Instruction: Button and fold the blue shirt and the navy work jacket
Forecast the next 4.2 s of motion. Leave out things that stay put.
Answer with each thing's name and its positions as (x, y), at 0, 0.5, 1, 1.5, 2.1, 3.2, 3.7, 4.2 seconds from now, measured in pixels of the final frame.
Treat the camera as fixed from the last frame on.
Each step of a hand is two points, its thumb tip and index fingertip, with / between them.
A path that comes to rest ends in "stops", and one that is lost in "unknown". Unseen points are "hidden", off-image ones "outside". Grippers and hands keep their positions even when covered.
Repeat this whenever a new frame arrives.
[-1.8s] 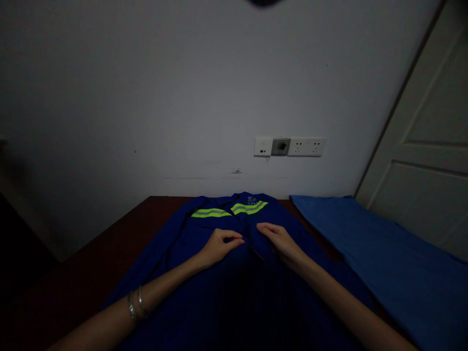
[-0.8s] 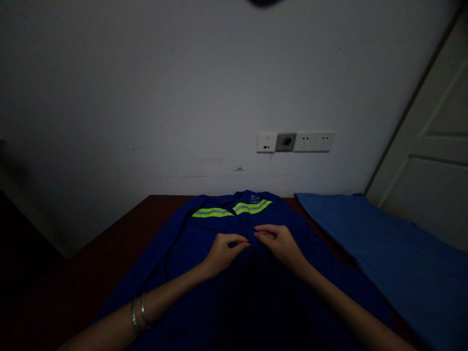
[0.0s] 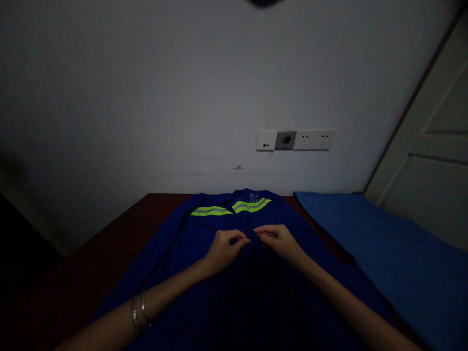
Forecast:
left hand: (248, 240)/(249, 242) (248, 242)/(251, 243) (247, 241)/(247, 240) (248, 241)/(240, 234) (244, 237)/(238, 231) (246, 251)/(256, 237) (242, 244)/(251, 242) (241, 244)/(249, 245)
right hand: (257, 235)/(251, 234) (255, 241)/(249, 238) (253, 240)/(248, 240) (252, 243)/(243, 242) (252, 243)/(246, 243) (255, 245)/(250, 244) (253, 246)/(249, 243) (253, 248)/(250, 247)

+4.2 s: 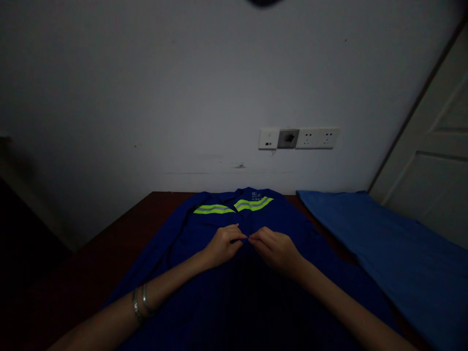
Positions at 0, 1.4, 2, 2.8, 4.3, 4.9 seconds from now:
navy work jacket with reflective stripes: (244, 264) (243, 264) (242, 265) (241, 279) (244, 303) (241, 317)
left hand: (243, 241)/(251, 242) (248, 235)/(249, 240) (243, 237)/(245, 238) (237, 256)/(238, 260) (238, 302)/(245, 298) (237, 309)/(248, 304)
right hand: (255, 245)/(251, 244) (261, 248)/(251, 243) (256, 242)/(251, 226) (271, 271)/(259, 267) (286, 301)/(271, 283) (244, 308)/(240, 301)

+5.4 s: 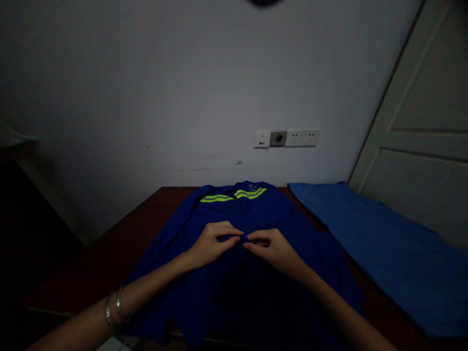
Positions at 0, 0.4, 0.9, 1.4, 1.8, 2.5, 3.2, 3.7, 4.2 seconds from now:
left hand: (239, 239)/(245, 236) (235, 238)/(240, 238) (231, 241)/(236, 241) (226, 238)/(229, 238) (226, 240)/(230, 240) (232, 242)/(237, 243) (240, 255)/(247, 256) (243, 259)/(249, 261) (250, 261)/(254, 262)
right hand: (245, 245)/(242, 243) (248, 299)/(247, 263) (248, 267)/(250, 271) (244, 268)/(250, 267) (247, 266)/(251, 265) (269, 248)/(270, 248) (265, 262)/(258, 254) (258, 254)/(256, 260) (259, 243)/(253, 243)

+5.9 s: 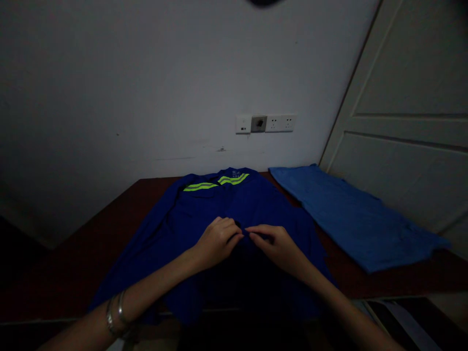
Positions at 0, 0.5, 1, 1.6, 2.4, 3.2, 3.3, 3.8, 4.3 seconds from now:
left hand: (241, 236)/(241, 237) (242, 235)/(242, 236) (242, 234)/(246, 235) (239, 224)/(239, 221) (238, 225)/(230, 219) (235, 228)/(230, 222) (236, 227)/(232, 221) (235, 229)/(234, 221) (222, 252)/(228, 247)
right hand: (253, 236)/(243, 233) (253, 236)/(246, 233) (250, 234)/(246, 233) (246, 229)/(241, 230) (244, 231)/(238, 231) (243, 237)/(237, 235) (243, 237)/(237, 236) (245, 237)/(239, 236) (247, 229)/(244, 229)

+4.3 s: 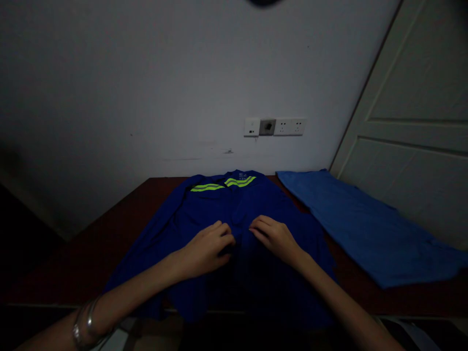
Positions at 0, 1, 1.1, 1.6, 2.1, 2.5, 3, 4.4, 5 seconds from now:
left hand: (227, 253)/(234, 249) (217, 228)/(218, 220) (219, 228)/(221, 220) (221, 229)/(221, 223) (242, 243)/(234, 230) (233, 232)/(233, 236) (228, 217)/(222, 220) (240, 216)/(237, 214) (232, 200)/(233, 204)
right hand: (253, 232)/(250, 232) (236, 254)/(235, 236) (233, 255)/(233, 233) (241, 235)/(237, 234) (244, 222)/(242, 219) (244, 225)/(244, 223) (241, 241)/(238, 226) (242, 210)/(240, 205) (244, 221)/(250, 197)

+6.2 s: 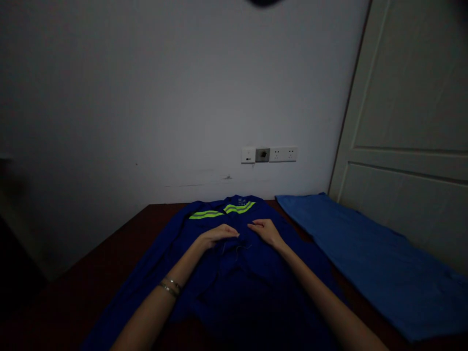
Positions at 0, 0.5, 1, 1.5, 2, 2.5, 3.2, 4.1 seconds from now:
right hand: (247, 225)/(251, 232) (247, 231)/(247, 229) (247, 232)/(246, 229) (243, 237)/(244, 231) stops

